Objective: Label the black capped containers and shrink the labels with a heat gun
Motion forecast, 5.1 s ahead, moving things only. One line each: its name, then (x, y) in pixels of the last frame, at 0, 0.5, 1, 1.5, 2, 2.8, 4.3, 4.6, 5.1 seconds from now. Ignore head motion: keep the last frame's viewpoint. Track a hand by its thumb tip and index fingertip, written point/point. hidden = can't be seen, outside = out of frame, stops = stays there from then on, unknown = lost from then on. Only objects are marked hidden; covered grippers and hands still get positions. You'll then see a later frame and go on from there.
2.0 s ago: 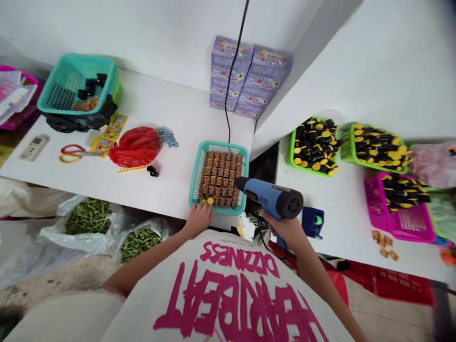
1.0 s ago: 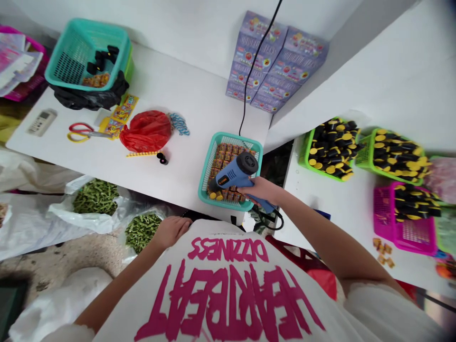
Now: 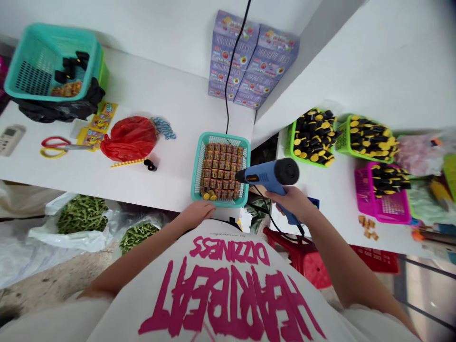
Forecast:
blue heat gun: (271, 176) (273, 188) (243, 182) (274, 191) (264, 193) (306, 196) (274, 202) (308, 201) (263, 202)
small labeled container with yellow end: (213, 197) (213, 197) (213, 197) (213, 197) (213, 197) hidden (203, 195) stops
left hand: (212, 211)/(215, 209) (209, 217)/(216, 216) (184, 213)/(194, 209) (200, 209)/(205, 211) (192, 179)/(196, 177) (227, 210)/(232, 201) (202, 195)/(207, 190) (237, 205)/(242, 200) (198, 197)/(200, 195)
right hand: (265, 192)/(274, 200) (268, 205)/(274, 213) (243, 199)/(247, 203) (271, 209)/(277, 215) (261, 210)/(266, 217) (292, 209)/(296, 217) (270, 220)/(275, 222) (292, 214)/(292, 224) (263, 221)/(269, 226)

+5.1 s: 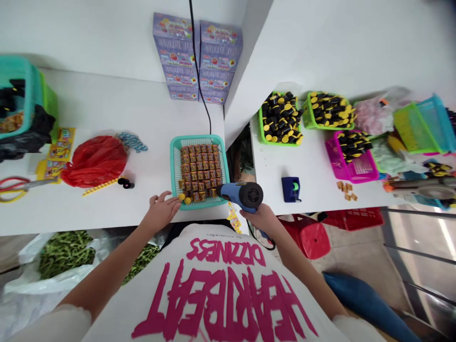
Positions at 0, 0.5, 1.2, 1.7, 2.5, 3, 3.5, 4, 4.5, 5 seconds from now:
blue heat gun: (241, 195) (250, 185) (203, 175) (220, 180) (252, 173) (213, 179) (223, 179) (242, 184) (258, 180) (224, 184)
small labeled container with yellow end: (202, 196) (202, 196) hidden hidden (201, 194) (192, 202) (192, 202) (192, 202) hidden hidden
left hand: (178, 205)/(181, 202) (192, 188)/(191, 181) (149, 212)/(160, 208) (137, 198)/(150, 193) (203, 198)/(199, 188) (184, 214)/(184, 209) (154, 208)/(160, 208) (164, 189)/(168, 185) (192, 200)/(194, 191) (144, 196)/(151, 194)
right hand: (243, 213)/(250, 216) (249, 203)/(256, 207) (206, 192)/(211, 194) (221, 198)/(227, 201) (246, 190)/(251, 196) (217, 195)/(224, 198) (223, 196)/(229, 199) (241, 201)/(248, 204) (250, 197)/(257, 203) (224, 201)/(230, 206)

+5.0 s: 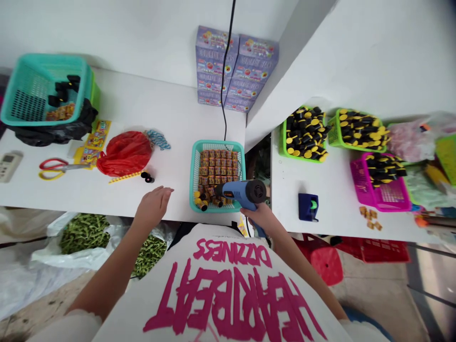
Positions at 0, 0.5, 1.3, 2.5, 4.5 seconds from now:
blue heat gun: (244, 192) (281, 191) (261, 196) (285, 209) (264, 202)
left hand: (168, 192)/(172, 191) (219, 202)/(223, 196) (194, 184)/(194, 184) (209, 184)/(206, 187) (193, 198)/(196, 193)
right hand: (242, 209)/(247, 215) (268, 207)/(272, 212) (256, 211)/(260, 220) (275, 222)/(280, 231) (261, 220)/(265, 228)

